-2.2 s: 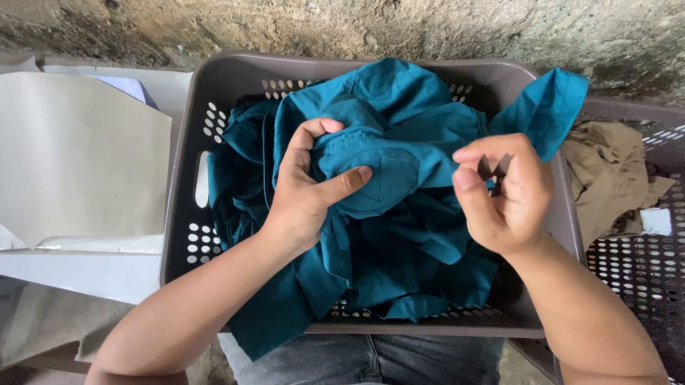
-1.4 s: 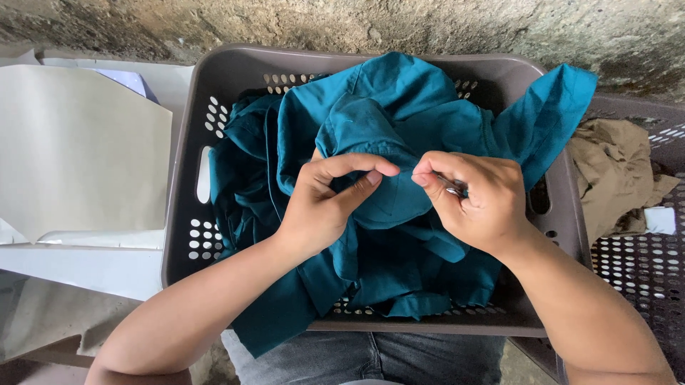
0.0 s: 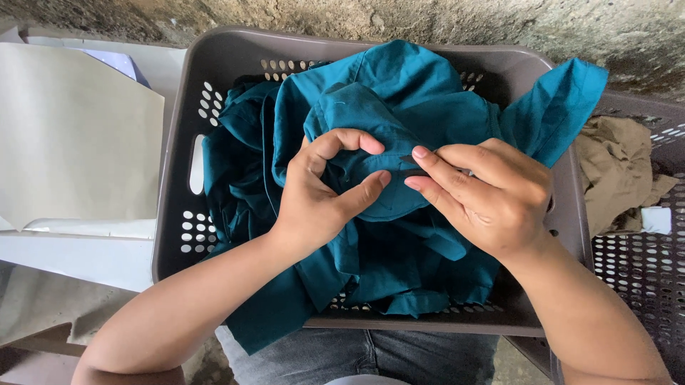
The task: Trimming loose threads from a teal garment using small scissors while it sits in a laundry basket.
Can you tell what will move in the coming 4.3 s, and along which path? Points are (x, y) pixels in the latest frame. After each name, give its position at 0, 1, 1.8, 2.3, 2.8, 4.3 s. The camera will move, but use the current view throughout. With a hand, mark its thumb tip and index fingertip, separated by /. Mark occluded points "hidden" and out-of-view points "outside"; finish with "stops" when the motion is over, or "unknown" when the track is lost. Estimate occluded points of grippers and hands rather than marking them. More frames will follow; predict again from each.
teal garment: (369, 187) (378, 190) (386, 192) (389, 192) (394, 193) (374, 193)
small black thread snips: (428, 168) (453, 178) (435, 201) (493, 185) (429, 204) (407, 190)
left hand: (386, 176)/(375, 154) (389, 190)/(388, 148) (378, 193)/(394, 132) (370, 183)/(384, 117) (386, 190)/(372, 112) (385, 164)/(356, 166)
right hand: (408, 176)/(417, 154) (419, 162)/(425, 158) (396, 195)/(409, 164) (469, 168)/(455, 189) (441, 194)/(414, 189) (408, 197)/(410, 184)

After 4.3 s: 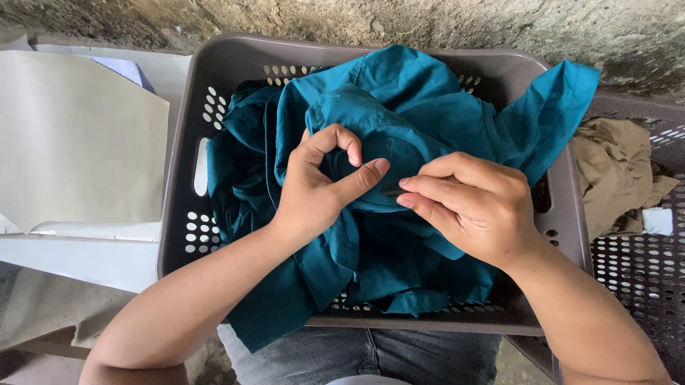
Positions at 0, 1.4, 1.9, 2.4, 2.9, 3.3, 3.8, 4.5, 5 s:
teal garment: (372, 192) (385, 191) (378, 194) (383, 203) (389, 194) (385, 196) stops
small black thread snips: (405, 189) (456, 195) (435, 209) (465, 183) (453, 170) (442, 158) (426, 173) (408, 170) (403, 172)
left hand: (383, 164)/(354, 166) (372, 188)/(401, 130) (410, 216)/(411, 196) (402, 191)/(406, 188) (389, 162)/(398, 159) (386, 173)/(388, 184) (381, 160)/(385, 163) (383, 163)/(387, 168) (385, 166)/(390, 169)
right hand: (405, 196)/(407, 184) (433, 174)/(425, 189) (451, 193)/(421, 192) (431, 177)/(428, 164) (421, 164)/(435, 180) (415, 173)/(418, 180) (421, 179)/(419, 152) (410, 171)/(409, 165) (402, 176)/(405, 167)

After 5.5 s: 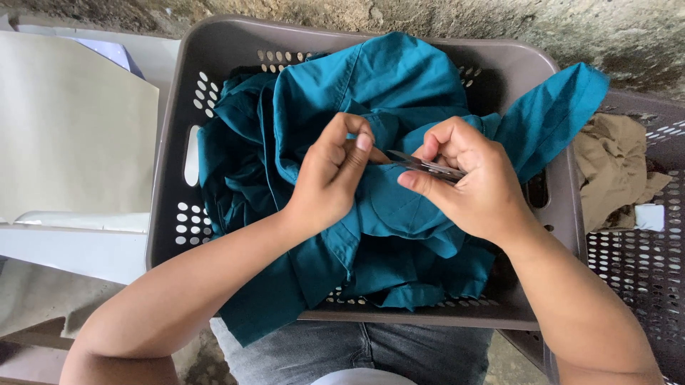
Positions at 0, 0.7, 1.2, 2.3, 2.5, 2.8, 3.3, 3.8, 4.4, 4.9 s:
teal garment: (375, 187) (382, 185) (380, 193) (386, 193) (386, 204) (385, 193) stops
small black thread snips: (426, 166) (455, 157) (452, 231) (451, 197) (460, 188) (443, 166) (420, 167) (417, 166) (446, 158) (426, 196)
left hand: (368, 140)/(371, 145) (382, 164)/(391, 183) (392, 168)/(379, 197) (388, 174)/(400, 172) (394, 190)/(405, 169) (389, 176)/(400, 159) (389, 172)/(403, 160) (387, 173)/(400, 159) (385, 169)/(398, 157) (388, 174)/(396, 137)
right hand: (404, 180)/(428, 157) (420, 170)/(428, 151) (398, 200)/(426, 203) (415, 177)/(443, 198) (423, 174)/(454, 191) (440, 176)/(437, 155) (423, 172)/(422, 155) (420, 172)/(420, 157) (442, 166)/(434, 148) (437, 172)/(409, 186)

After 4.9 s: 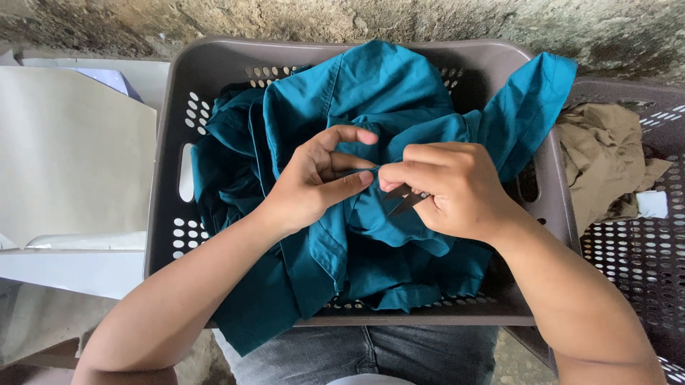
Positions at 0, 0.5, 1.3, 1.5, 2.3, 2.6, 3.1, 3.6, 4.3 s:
small black thread snips: (407, 198) (409, 205) (422, 181) (414, 168) (383, 168) (402, 163) (418, 153) (503, 114) (458, 140)
left hand: (368, 178)/(374, 142) (365, 182)/(376, 145) (386, 202)/(392, 177) (378, 181)/(388, 170) (362, 165)/(374, 165) (360, 165)/(371, 165) (356, 157)/(369, 157) (329, 128)/(338, 127) (324, 123)/(330, 119)
right hand: (416, 174)/(388, 189) (383, 186)/(379, 192) (387, 173)/(388, 175) (385, 188)/(385, 164) (389, 170)/(394, 171) (395, 166)/(399, 159) (403, 160)/(407, 150) (438, 110)/(472, 143) (388, 162)/(412, 146)

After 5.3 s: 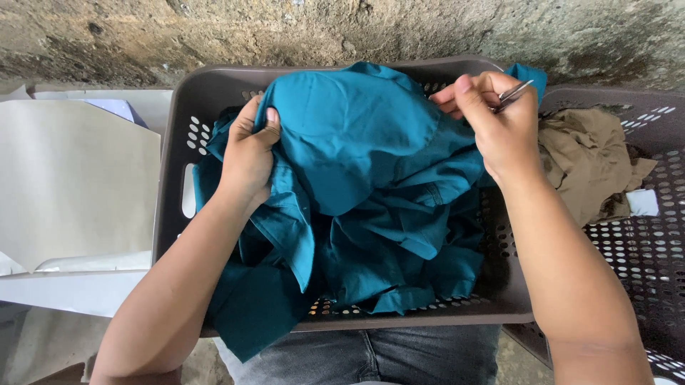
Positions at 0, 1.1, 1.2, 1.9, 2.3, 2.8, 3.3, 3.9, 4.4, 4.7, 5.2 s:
teal garment: (364, 190) (349, 188) (345, 187) (336, 193) (337, 192) (344, 187) (345, 200) (339, 197) stops
small black thread snips: (512, 95) (537, 91) (484, 136) (392, 244) (414, 227) (425, 207) (434, 200) (455, 162) (385, 182) (378, 181) (386, 179)
left hand: (276, 108)/(284, 103) (318, 149)/(330, 141) (319, 147)/(328, 142) (315, 140)/(344, 134) (312, 144)/(296, 135) (355, 191)/(367, 163) (347, 190)/(354, 187) (344, 184)/(328, 173) stops
right hand: (456, 78)/(445, 100) (518, 60)/(535, 92) (435, 106)/(473, 141) (338, 224)/(372, 221) (368, 182)/(403, 209) (372, 176)/(411, 198) (376, 186)/(420, 195) (439, 161)/(449, 134) (379, 195)/(389, 169) (377, 192)/(384, 170) (382, 189)/(388, 167)

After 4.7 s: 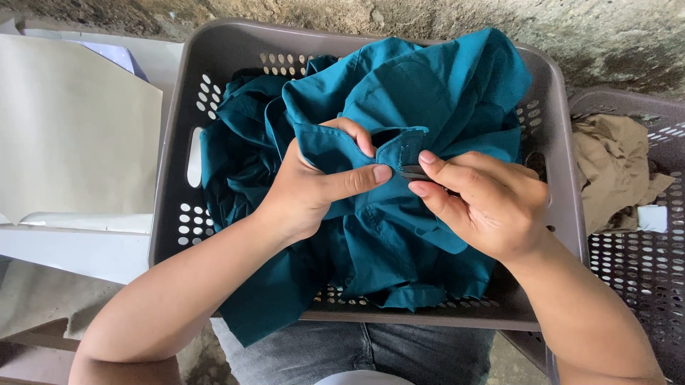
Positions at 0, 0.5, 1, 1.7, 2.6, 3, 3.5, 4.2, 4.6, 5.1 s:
small black thread snips: (420, 173) (430, 173) (433, 165) (460, 180) (446, 179) (455, 175) (415, 178) (469, 180) (462, 166) (422, 180)
left hand: (388, 174)/(366, 157) (389, 173)/(367, 159) (389, 173)/(372, 159) (391, 188)/(388, 169) (387, 183)/(400, 178) (392, 186)/(395, 168) (393, 190)/(391, 168) (392, 190)/(400, 178) (384, 169)/(401, 172) (392, 183)/(400, 173)
right hand: (417, 186)/(428, 162) (424, 183)/(434, 159) (433, 174)/(439, 155) (420, 182)/(426, 182) (415, 175)/(415, 183) (441, 201)/(438, 142) (426, 181)/(429, 170) (417, 193)/(425, 158) (464, 189)/(440, 142) (424, 188)/(433, 169)

